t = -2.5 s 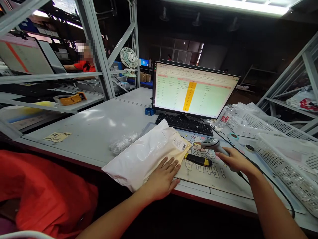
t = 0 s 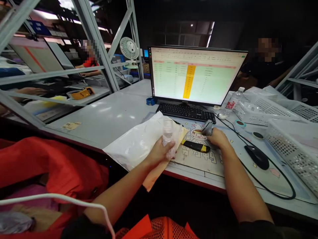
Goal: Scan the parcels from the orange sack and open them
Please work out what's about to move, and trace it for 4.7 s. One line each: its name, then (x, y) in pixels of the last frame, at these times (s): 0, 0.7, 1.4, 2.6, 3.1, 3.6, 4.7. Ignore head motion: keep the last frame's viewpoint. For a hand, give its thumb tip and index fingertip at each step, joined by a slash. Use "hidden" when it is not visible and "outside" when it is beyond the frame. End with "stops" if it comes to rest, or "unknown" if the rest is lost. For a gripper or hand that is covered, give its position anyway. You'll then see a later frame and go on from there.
grey barcode scanner: (208, 129) (205, 125) (211, 137) stops
bubble-wrapped item: (169, 135) (154, 113) (142, 119) (136, 113) stops
black computer mouse: (257, 157) (257, 157) hidden (250, 153) (250, 154) hidden (249, 152)
left hand: (173, 142)/(171, 139) (160, 119)/(161, 118) (144, 117)/(138, 114) (169, 111)/(166, 107) (171, 115)/(166, 109) stops
right hand: (207, 137)/(211, 133) (203, 131)/(207, 130) (227, 132)/(232, 128) (247, 153)/(248, 148) (247, 155)/(251, 149) unknown

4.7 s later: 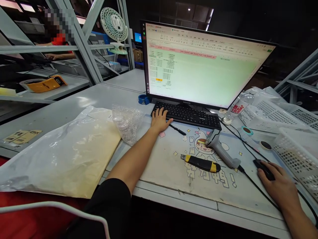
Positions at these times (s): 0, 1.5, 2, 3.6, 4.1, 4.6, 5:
yellow item in a translucent plastic bag: (67, 156) (67, 156) (67, 156) (67, 156) (75, 149) (80, 145) (82, 143)
left hand: (172, 118)/(167, 111) (172, 119)/(170, 114) (172, 119)/(170, 113) (138, 143)/(138, 130) unknown

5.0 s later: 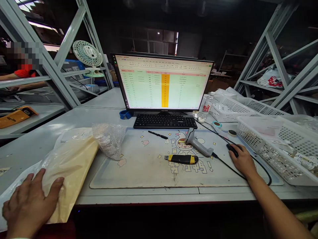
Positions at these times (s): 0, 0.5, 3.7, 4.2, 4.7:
left hand: (62, 177)/(42, 164) (59, 175)/(42, 171) outside unknown

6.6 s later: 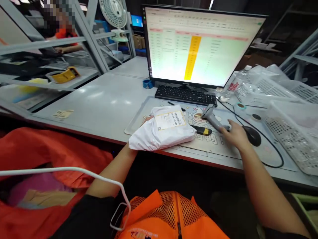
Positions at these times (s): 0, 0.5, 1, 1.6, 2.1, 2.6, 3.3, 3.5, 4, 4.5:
grey barcode scanner: (214, 119) (213, 114) (211, 107) (223, 119) stops
yellow and black utility knife: (201, 131) (201, 131) (201, 131) (201, 131) (201, 131) (201, 131) (170, 111) (187, 96) (158, 123) hidden
white plastic mailer parcel: hidden hidden (134, 119) (128, 115) (128, 116) (124, 114) (160, 117) (162, 109) (158, 134) (162, 130)

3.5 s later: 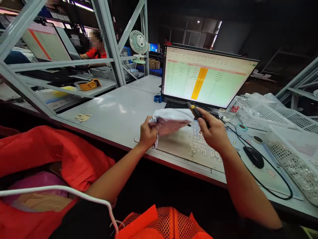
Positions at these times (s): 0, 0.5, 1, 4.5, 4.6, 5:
yellow and black utility knife: (197, 114) (169, 134) hidden (213, 144) stops
white plastic mailer parcel: (171, 121) (164, 144) (166, 140) outside stops
light blue plastic pouch: hidden hidden hidden (183, 143) (181, 142) (200, 150)
left hand: (155, 123)/(158, 125) (160, 157)/(171, 154) (160, 160)/(169, 153) (178, 137)/(171, 120) (176, 135)/(169, 118) (190, 145)/(183, 123)
right hand: (197, 119)/(193, 108) (170, 136)/(166, 136) unknown

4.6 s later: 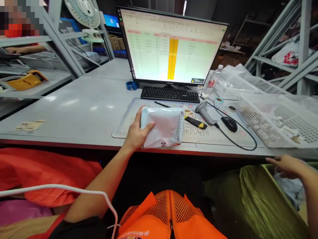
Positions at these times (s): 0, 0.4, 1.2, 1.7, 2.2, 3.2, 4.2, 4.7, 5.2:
light blue plastic pouch: (162, 127) (180, 130) (164, 122) (157, 121) (155, 118) (146, 120) (144, 127) hidden hidden
left hand: (155, 121)/(145, 105) (170, 128)/(160, 108) (159, 110)/(146, 102) (152, 110)/(141, 102) (151, 109)/(139, 100) (133, 112)/(129, 109) (125, 109)/(129, 106) unknown
right hand: (266, 138)/(279, 151) (196, 121)/(195, 113) (171, 124)/(174, 113) (203, 114)/(209, 109) (208, 122)/(208, 121) (190, 105)/(194, 100) (154, 114)/(162, 119) unknown

